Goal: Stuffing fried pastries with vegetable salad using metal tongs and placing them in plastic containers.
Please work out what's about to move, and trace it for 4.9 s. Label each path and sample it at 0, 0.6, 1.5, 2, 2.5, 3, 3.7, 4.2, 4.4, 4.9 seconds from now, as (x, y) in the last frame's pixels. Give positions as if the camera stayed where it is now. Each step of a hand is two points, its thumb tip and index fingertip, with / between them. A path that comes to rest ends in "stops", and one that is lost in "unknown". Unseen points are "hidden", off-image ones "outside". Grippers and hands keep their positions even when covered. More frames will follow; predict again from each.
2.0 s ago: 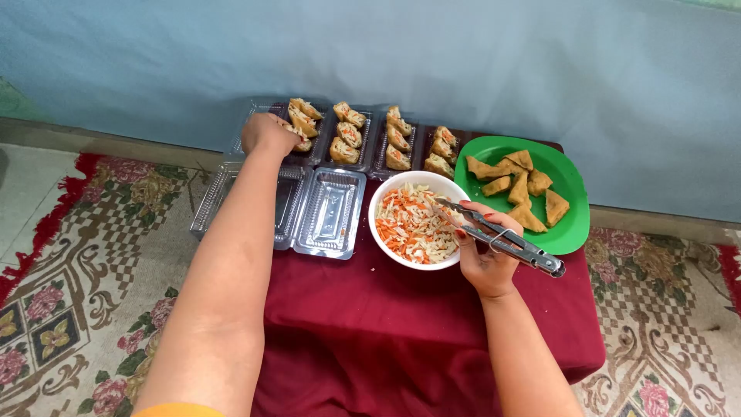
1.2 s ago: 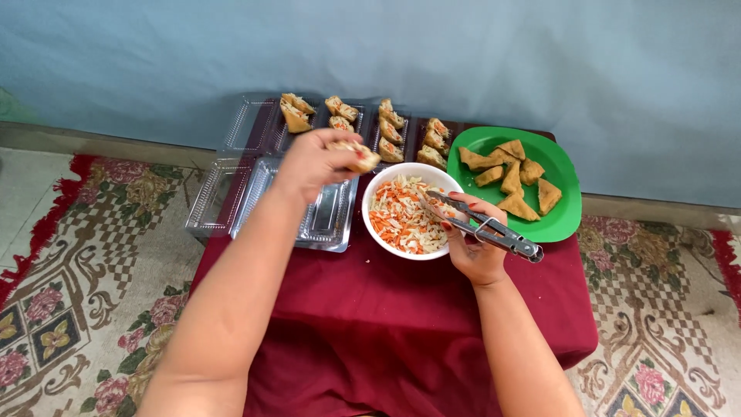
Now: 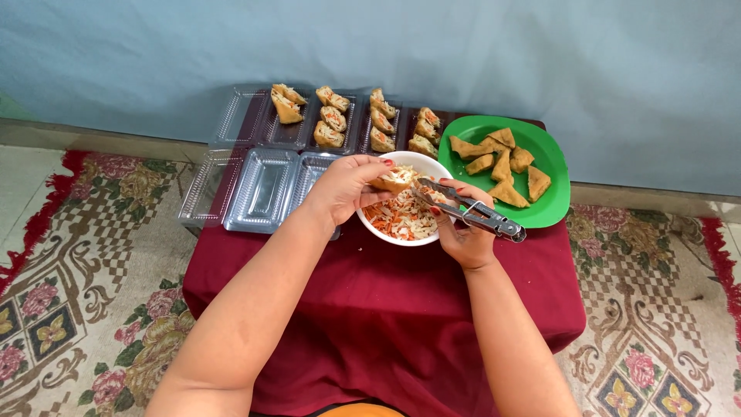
metal tongs: (469, 211) (470, 213) (468, 210) (469, 211) (470, 211) (473, 210) (472, 210) (474, 208) (476, 206) (493, 186)
stuffed fried pastry: (394, 178) (312, 127) (282, 125) stops
left hand: (388, 167)/(388, 164) (314, 127)/(305, 110) (285, 127)/(272, 112) (276, 105)/(262, 97) (312, 170)/(314, 173) (317, 173)/(318, 175) (325, 210)/(334, 207) (321, 202)/(323, 205) (359, 185)/(358, 192) (359, 184)/(372, 156)
right hand: (427, 203)/(456, 194) (430, 204)/(458, 196) (425, 204)/(455, 196) (426, 205)/(456, 198) (428, 205)/(459, 198) (430, 204)/(461, 197) (429, 205)/(460, 198) (432, 201)/(462, 196) (436, 196)/(465, 191) (450, 189)/(482, 170)

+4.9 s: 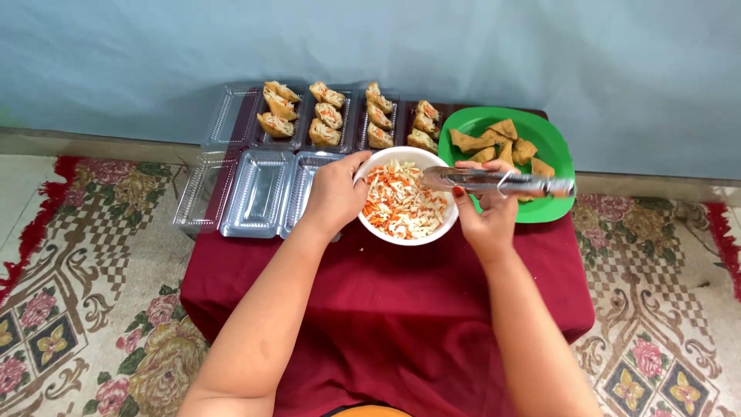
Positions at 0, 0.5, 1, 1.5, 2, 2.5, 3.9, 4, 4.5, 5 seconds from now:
metal tongs: (498, 182) (438, 115) (437, 134) (419, 153) (443, 139) (428, 120) (422, 130) (429, 127) (470, 163) (445, 179)
left hand: (360, 185)/(371, 156) (361, 166)/(376, 151) stops
right hand: (453, 187)/(486, 166) (420, 153)/(415, 119) (437, 162)/(425, 158) (433, 187)/(412, 175) (448, 158)/(434, 136) (436, 133)/(440, 49) (396, 127)/(403, 116) (411, 109)/(416, 106) (453, 191)/(458, 155) (427, 203)/(429, 179)

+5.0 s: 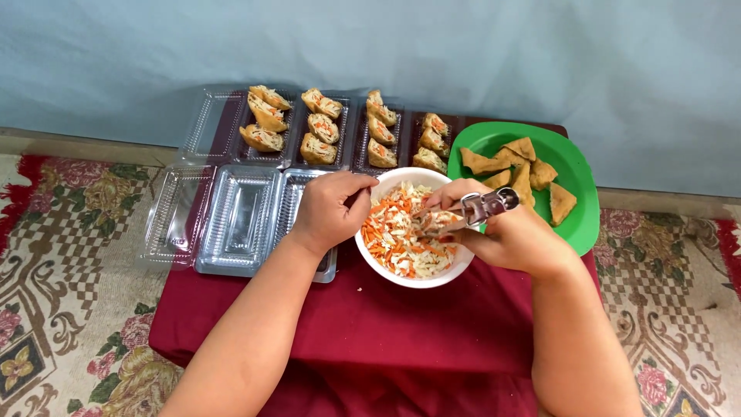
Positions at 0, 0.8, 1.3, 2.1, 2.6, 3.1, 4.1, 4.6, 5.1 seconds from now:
metal tongs: (465, 213) (471, 199) (527, 176) (462, 194) (527, 182) (510, 181) (526, 187) (456, 200) (536, 187)
right hand: (442, 239)/(447, 212) (442, 226)/(448, 199) (487, 200)/(513, 165) (430, 219)/(436, 197) (486, 203)/(502, 175) (467, 207)/(483, 175) (482, 210)/(502, 175) (428, 220)/(427, 200) (487, 209)/(508, 174)

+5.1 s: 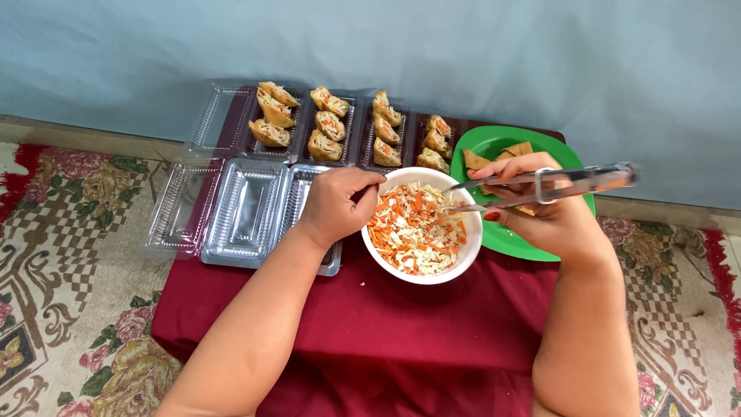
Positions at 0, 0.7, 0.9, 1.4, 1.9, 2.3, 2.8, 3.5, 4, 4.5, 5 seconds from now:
metal tongs: (537, 188) (517, 164) (536, 171) (459, 191) (537, 177) (456, 181) (539, 189) (518, 180) (535, 162) (524, 171) (500, 189)
right hand: (489, 208)/(510, 174) (472, 193)/(492, 161) (486, 200)/(509, 161) (432, 215)/(432, 198) (480, 197)/(503, 165) (426, 204)/(430, 181) (484, 214)/(497, 184) (470, 202)/(486, 170) (506, 178)/(514, 151) (513, 184)/(503, 160) (502, 201)/(501, 159)

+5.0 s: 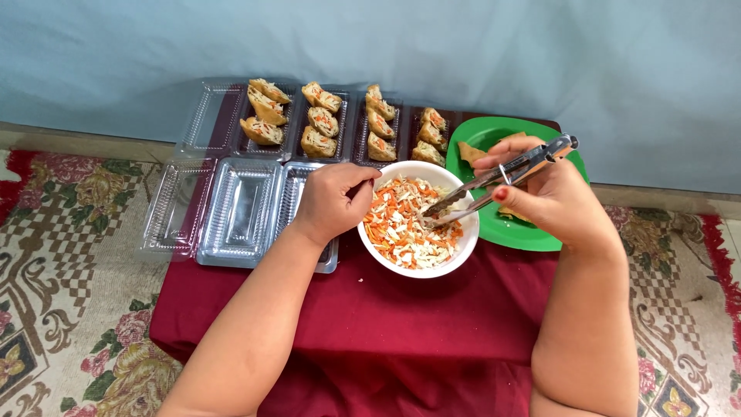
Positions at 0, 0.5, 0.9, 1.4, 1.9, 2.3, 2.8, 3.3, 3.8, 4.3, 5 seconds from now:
metal tongs: (498, 182) (507, 183) (500, 180) (475, 203) (476, 195) (478, 190) (520, 161) (459, 173) (533, 162) (473, 192) (531, 167)
left hand: (364, 182)/(377, 175) (365, 182)/(376, 175) (413, 212)/(399, 176) (405, 215)/(416, 186) (407, 221)/(415, 185) (406, 221)/(412, 182) (390, 196)/(400, 165) (385, 178)/(393, 163) (382, 181)/(393, 166) stops
right hand: (500, 194)/(499, 151) (504, 200)/(514, 167) (490, 190)/(523, 159) (470, 228)/(483, 182) (500, 217)/(531, 161) (477, 218)/(468, 151) (509, 182)/(523, 139) (445, 196)/(448, 165) (505, 191)/(529, 147) (450, 224)/(454, 191) (496, 198)/(526, 151)

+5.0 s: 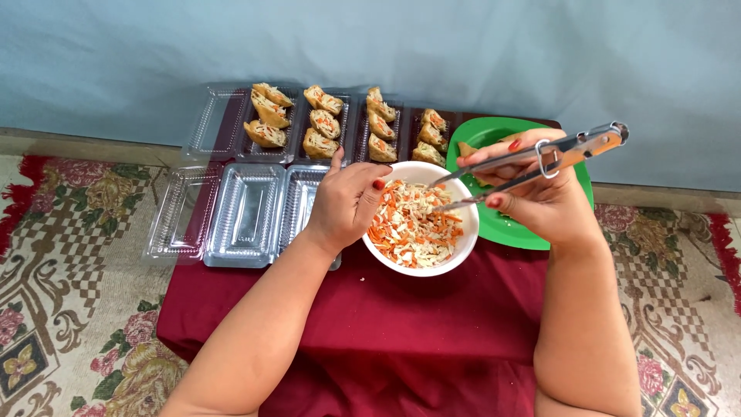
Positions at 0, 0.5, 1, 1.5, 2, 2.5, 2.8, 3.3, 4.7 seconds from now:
metal tongs: (528, 166) (464, 184) (529, 156) (472, 157) (545, 148) (554, 229) (556, 238) (532, 223) (551, 210)
left hand: (382, 183)/(390, 173) (383, 183)/(392, 173) (384, 183)/(392, 175) (384, 183)/(393, 176) (378, 181)/(392, 166) (373, 198)/(394, 185) (308, 266)/(324, 237) (302, 261)/(316, 245) (303, 262)/(317, 243)
right hand: (494, 197)/(522, 150) (436, 214)/(447, 178) (491, 188)/(522, 140) (453, 193)/(474, 138) (498, 179)/(530, 135) (520, 233)/(564, 217) (537, 239)/(575, 225) (520, 226)/(550, 211) (538, 213)/(568, 197)

